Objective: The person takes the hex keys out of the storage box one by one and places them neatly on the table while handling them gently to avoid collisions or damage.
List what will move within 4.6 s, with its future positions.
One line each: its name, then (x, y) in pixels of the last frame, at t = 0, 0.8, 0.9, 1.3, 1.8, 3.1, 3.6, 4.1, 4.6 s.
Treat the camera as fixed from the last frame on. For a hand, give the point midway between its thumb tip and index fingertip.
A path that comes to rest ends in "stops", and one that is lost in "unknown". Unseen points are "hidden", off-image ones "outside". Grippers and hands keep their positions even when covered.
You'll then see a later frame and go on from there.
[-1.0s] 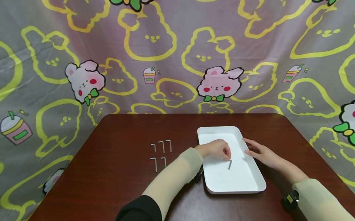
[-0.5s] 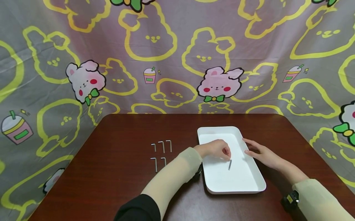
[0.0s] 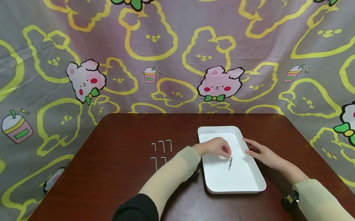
silver L-shaped hex key: (231, 161) (230, 157) (229, 156) (223, 152) (215, 151) (181, 149) (176, 156) (173, 160) (172, 160)
left hand: (230, 157) (229, 153) (228, 152) (223, 148) (215, 146) (179, 146) (174, 153) (172, 156) (170, 156)

